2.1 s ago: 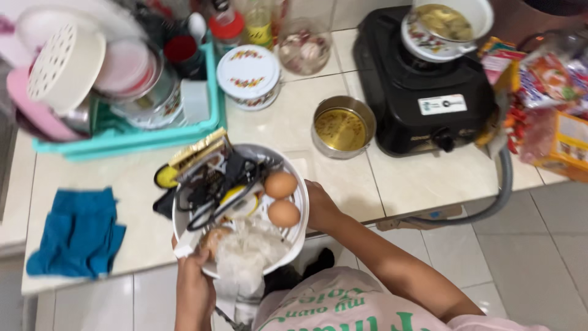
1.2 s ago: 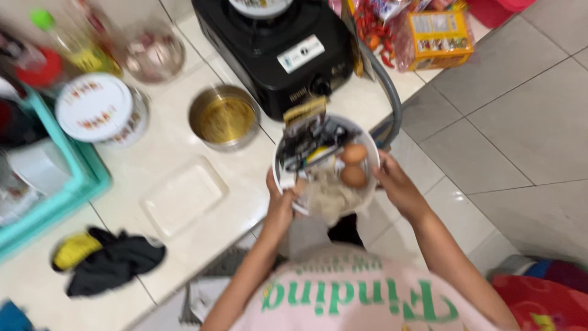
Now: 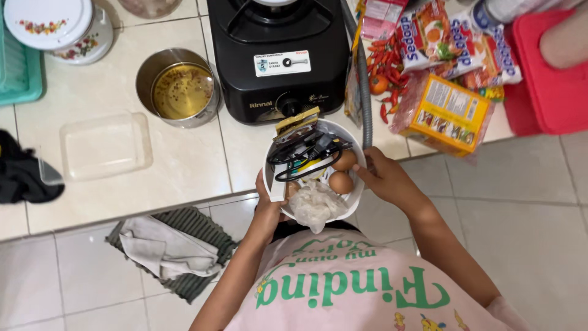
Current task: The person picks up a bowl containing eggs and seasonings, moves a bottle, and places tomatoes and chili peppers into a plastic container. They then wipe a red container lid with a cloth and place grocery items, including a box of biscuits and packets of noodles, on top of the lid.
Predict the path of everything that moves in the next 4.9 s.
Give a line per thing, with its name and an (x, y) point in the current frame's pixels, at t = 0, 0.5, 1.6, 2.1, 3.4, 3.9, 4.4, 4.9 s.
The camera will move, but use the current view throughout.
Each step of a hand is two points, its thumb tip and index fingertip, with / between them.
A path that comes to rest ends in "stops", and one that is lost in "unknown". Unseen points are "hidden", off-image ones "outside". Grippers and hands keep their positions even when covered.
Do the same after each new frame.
white plastic bowl with eggs and seasonings: (314, 171) (318, 167) (320, 160) (321, 164) (336, 172) stops
yellow Masako seasoning pouch: (355, 78) (355, 78) (412, 49) (432, 80) (395, 104) (407, 111) (419, 110) (410, 115)
white Bamboe soto ayam sachet: hidden hidden (374, 59) (394, 82) (369, 138) (300, 129) (305, 134) (307, 134)
left hand: (285, 192)/(265, 161) (295, 199)/(272, 177) (304, 198)/(274, 178) (305, 193)/(273, 179) (334, 116)/(333, 107) (316, 121)/(337, 122) (324, 123)/(341, 123) (319, 114)/(341, 113)
right hand: (355, 168)/(359, 158) (354, 96)/(329, 54) (397, 33)/(398, 18) (416, 59)/(412, 52) (402, 79)/(388, 80) (452, 76)/(435, 66) (457, 73)/(440, 65) (432, 81)/(417, 72)

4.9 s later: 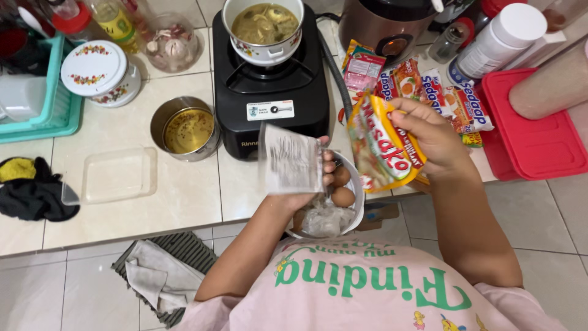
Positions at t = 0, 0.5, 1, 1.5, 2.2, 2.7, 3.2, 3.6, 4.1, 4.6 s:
yellow Masako seasoning pouch: (382, 144) (340, 156) (351, 126) (373, 109) (386, 122) (428, 128) (421, 136) (407, 130) (341, 130) (307, 137)
white Bamboe soto ayam sachet: (292, 160) (304, 166) (328, 138) (354, 134) (371, 142) (407, 142) (401, 151) (392, 146) (334, 146) (309, 153)
coiled black cable: (312, 179) (312, 179) (312, 179) (312, 179) (312, 179) (312, 179) (312, 179) (315, 179) (320, 189) (324, 194)
left hand: (304, 143)/(323, 142) (305, 144)/(328, 141) (294, 134)/(308, 123) (322, 151)/(317, 141) (331, 156)/(327, 146) (317, 147)/(313, 126) (294, 145)/(289, 128) (306, 176)/(302, 163) (308, 201)/(311, 178) (307, 202)/(311, 180)
right hand: (398, 115)/(385, 107) (381, 111)/(340, 122) (336, 160)/(333, 144) (380, 136)/(376, 119) (371, 163)/(374, 141) (405, 159)/(416, 139) (403, 164)/(408, 150) (391, 155)/(395, 138) (341, 149)/(336, 138) (317, 154)/(311, 143)

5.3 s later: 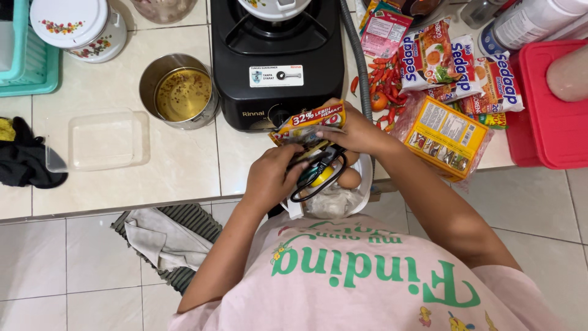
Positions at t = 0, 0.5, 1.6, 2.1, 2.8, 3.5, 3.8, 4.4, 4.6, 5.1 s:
white Bamboe soto ayam sachet: (311, 135) (309, 139) (310, 131) (309, 128) (303, 131) (303, 131) (303, 131) (306, 130) (310, 132) (323, 140)
coiled black cable: (320, 173) (315, 173) (303, 171) (302, 175) (307, 171) (316, 179) stops
left hand: (306, 163)/(300, 149) (281, 156)/(269, 133) (296, 143)/(290, 126) (293, 141)/(284, 146) (286, 153)/(281, 138) (276, 160)/(271, 143) (271, 153)/(268, 147) (285, 137)/(281, 135) (295, 139)/(292, 138) (305, 129)/(308, 122)
right hand: (317, 136)/(314, 121) (329, 138)/(333, 110) (315, 176)/(310, 139) (315, 161)/(296, 158) (317, 166)/(306, 140) (363, 177)/(361, 149) (364, 176)/(361, 148) (361, 169)/(361, 143) (353, 152)/(356, 120) (350, 120)/(344, 124)

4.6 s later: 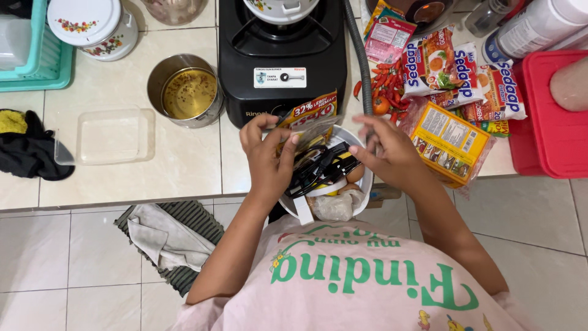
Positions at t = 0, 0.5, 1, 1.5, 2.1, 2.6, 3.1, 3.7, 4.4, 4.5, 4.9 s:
white Bamboe soto ayam sachet: (311, 131) (323, 139) (330, 148) (330, 154) (300, 113) (301, 108) (300, 93) (321, 116) (328, 115) (298, 120) (302, 130)
left hand: (295, 137)/(292, 136) (304, 126)/(307, 120) (326, 136)/(329, 126) (323, 130)/(332, 128) (271, 91)/(289, 85) (266, 93)/(287, 83) (274, 99)/(279, 84) (300, 118)/(309, 104) (276, 142)/(277, 137) (276, 145)/(276, 138) (286, 148)/(284, 130)
right hand: (352, 151)/(355, 121) (348, 120)/(343, 124) (350, 124)/(354, 132) (341, 132)/(359, 133) (333, 171)/(330, 146) (324, 156)/(328, 152) (338, 132)/(341, 116) (336, 134)/(334, 114) (345, 120)/(341, 109) (323, 127)/(321, 115) (323, 132)/(319, 120)

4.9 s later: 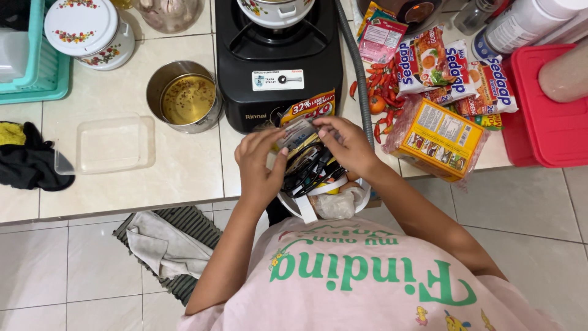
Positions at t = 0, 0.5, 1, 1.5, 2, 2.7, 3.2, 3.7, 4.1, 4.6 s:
white plastic bowl with eggs and seasonings: (322, 177) (322, 177) (322, 177) (330, 179) (335, 185) (337, 183) (338, 171) (332, 168) (358, 161) (512, 145)
left hand: (285, 151)/(283, 134) (308, 153)/(306, 131) (275, 167)/(260, 148) (280, 177)/(268, 157) (273, 179)/(270, 160) (283, 180)/(280, 163) (283, 169)/(274, 154) (284, 163)/(286, 152) (297, 157)/(299, 146) (420, 126)/(428, 116)
right hand: (321, 134)/(316, 123) (323, 131)/(323, 128) (366, 162)/(369, 144) (361, 174)/(365, 153) (380, 191)/(383, 169) (374, 190)/(374, 173) (379, 184)/(378, 168) (374, 176)/(375, 165) (398, 177)/(402, 156) (545, 178)/(546, 157)

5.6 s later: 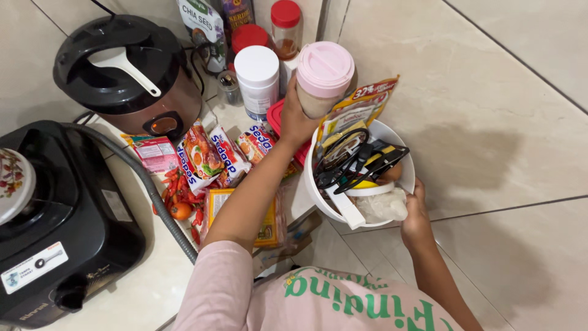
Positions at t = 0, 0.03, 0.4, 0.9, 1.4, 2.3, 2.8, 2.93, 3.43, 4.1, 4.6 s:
white plastic bowl with eggs and seasonings: (360, 175) (361, 173) (365, 169) (343, 151) (312, 135) (319, 133) stops
tall plastic jar with pink lid: (322, 81) (323, 81) (299, 86) (226, 65) (176, 110) (241, 135) (222, 4) outside outside outside (245, 2)
left hand: (335, 111)/(296, 70) (335, 111)/(296, 70) (320, 106)/(277, 78) (261, 106)/(193, 77) (207, 149)/(140, 125) (253, 174)/(199, 129) (239, 52)/outside (243, 36)/outside (255, 34)/outside (255, 18)/outside (250, 22)/outside
right hand: (409, 195)/(404, 175) (409, 194)/(405, 175) (409, 191)/(408, 175) (386, 169)/(390, 156) (348, 146)/(353, 138) (206, 174)/(242, 52) (229, 44)/outside (229, 21)/outside (241, 12)/outside (246, 2)/outside (241, 2)/outside

